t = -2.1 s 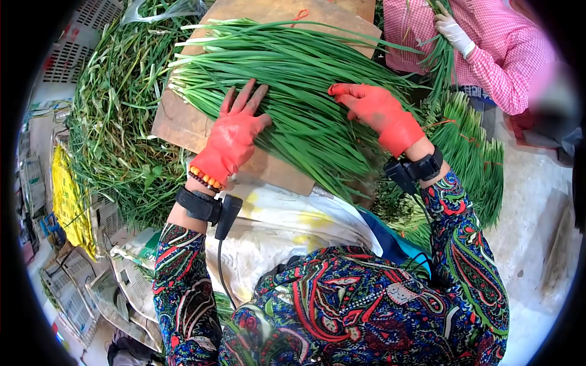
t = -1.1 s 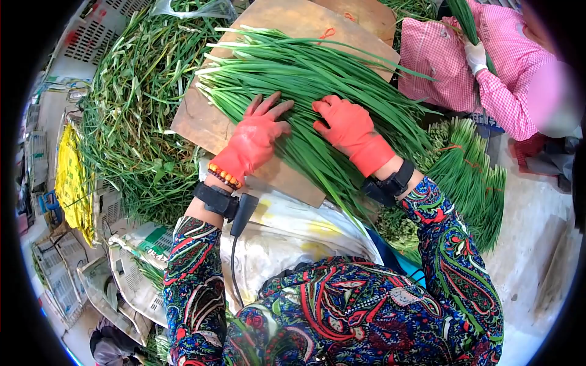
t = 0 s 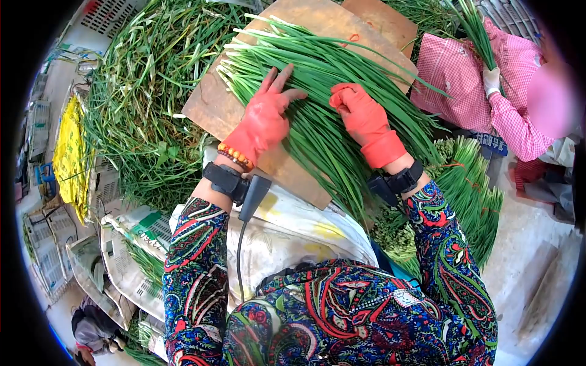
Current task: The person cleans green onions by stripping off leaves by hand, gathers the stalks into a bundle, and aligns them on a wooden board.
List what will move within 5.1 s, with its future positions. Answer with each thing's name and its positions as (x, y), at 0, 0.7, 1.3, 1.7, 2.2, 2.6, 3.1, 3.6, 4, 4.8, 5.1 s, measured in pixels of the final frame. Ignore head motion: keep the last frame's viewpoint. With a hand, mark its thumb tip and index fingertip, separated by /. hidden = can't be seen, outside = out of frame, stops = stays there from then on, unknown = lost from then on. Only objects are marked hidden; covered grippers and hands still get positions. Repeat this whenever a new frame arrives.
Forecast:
loose green onion stalks with yellowed leaves: hidden hidden (324, 96) (339, 109) (347, 130) (377, 141) (360, 159) (345, 132) (341, 137) (348, 121) (352, 130)
left hand: (278, 112)/(303, 92) (288, 97)/(299, 82) (297, 98)/(301, 85) (285, 97)/(289, 88) (243, 95)/(271, 59) (250, 92)/(271, 57) (251, 98)/(269, 62) (251, 96)/(268, 60) (252, 96)/(268, 59) (254, 97)/(265, 61) (255, 97)/(262, 63)
right hand: (339, 106)/(335, 95) (332, 114)/(333, 102) (348, 103)/(333, 102) (344, 87)/(342, 78) (313, 114)/(312, 124) (372, 138)/(364, 152) (344, 157)/(349, 151) (338, 133)/(343, 142) (339, 123)/(339, 137) (345, 127)/(346, 139) (353, 137)/(358, 153)

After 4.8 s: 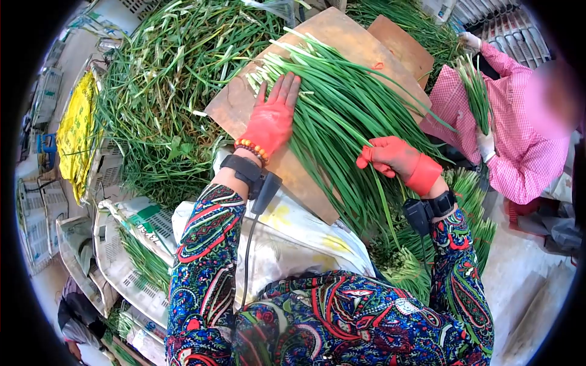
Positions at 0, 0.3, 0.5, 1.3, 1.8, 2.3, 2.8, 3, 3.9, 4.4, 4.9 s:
large bundle of cleaned green onions: (341, 117) (341, 117) (341, 117) (333, 114) (327, 121) (326, 119) (301, 144) (298, 98) stops
loose green onion stalks with yellowed leaves: (368, 146) (374, 156) (388, 162) hidden hidden hidden hidden hidden hidden hidden hidden
handful of untrimmed green onions: hidden hidden hidden hidden hidden hidden hidden hidden hidden (137, 287) (136, 265)
left hand: (281, 109)/(297, 78) (282, 110)/(294, 78) (287, 110)/(294, 78) (296, 120)/(288, 118) (303, 118)/(298, 114) (276, 95)/(271, 84) (143, 236)/(128, 208) (157, 350)/(148, 338) (218, 320)/(216, 315) (138, 310)/(131, 313) (146, 256)/(136, 262)
right hand: (365, 152)/(364, 162) (374, 163)/(375, 177) (446, 197)/(438, 205) (355, 66)/(348, 57) (334, 79)/(339, 78) (308, 96)/(329, 55) (198, 153)/(189, 133) (150, 270)/(134, 241) (162, 282)/(159, 280) (131, 267)/(123, 266) (133, 269)/(129, 269)

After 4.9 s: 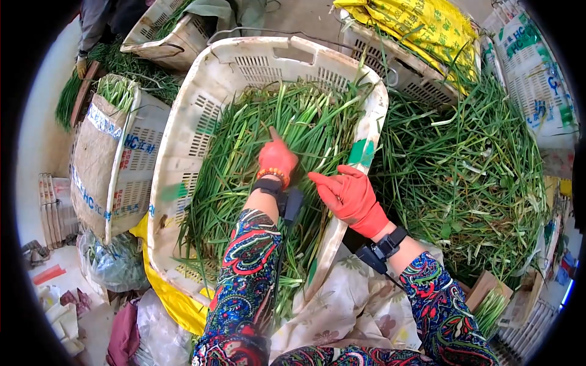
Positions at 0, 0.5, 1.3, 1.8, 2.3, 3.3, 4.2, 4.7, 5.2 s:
handful of untrimmed green onions: (286, 151) (274, 156) (324, 191) (391, 269) (514, 290) outside outside outside outside
left hand: (292, 156)/(268, 130) (270, 181)/(256, 155) (338, 201)/(313, 150) (340, 249)/(341, 227) (156, 313)/(146, 273) outside/(420, 357) outside/(405, 356) (399, 365)/(403, 345) outside/(401, 353)
right hand: (323, 188)/(314, 175) (355, 143)/(341, 132) (396, 214)/(374, 165) (488, 250)/(489, 210) unknown

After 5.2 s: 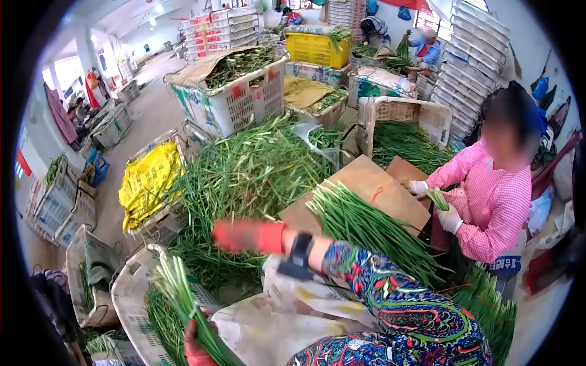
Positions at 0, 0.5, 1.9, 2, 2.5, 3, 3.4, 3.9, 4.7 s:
handful of untrimmed green onions: (197, 320) (201, 257) (224, 339) (223, 338) (212, 322) (225, 335) (223, 335) (223, 337) (220, 329)
left hand: (188, 323)/(202, 315) (198, 316)/(189, 295) outside outside outside/(231, 364) outside outside outside outside
right hand: (221, 227)/(216, 236) (192, 281)/(179, 281) (211, 297)/(219, 297) (217, 305)/(225, 305) (194, 252)/(196, 256) (227, 190)/(225, 193) (223, 289)/(227, 294) (210, 293)/(216, 293) (203, 239)/(198, 244)

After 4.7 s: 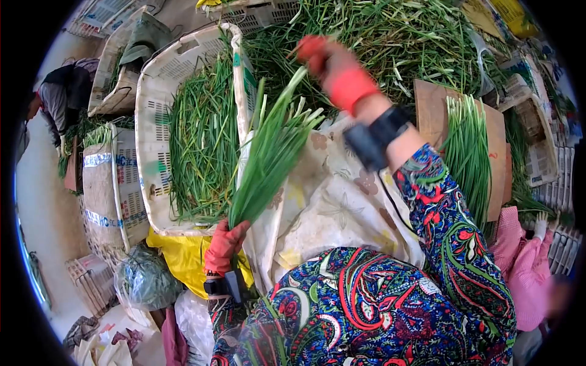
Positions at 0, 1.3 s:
handful of untrimmed green onions: (270, 157) (267, 174)
left hand: (245, 225)/(242, 227) (239, 236)/(233, 222)
right hand: (332, 35)/(320, 36) (324, 136)/(304, 143)

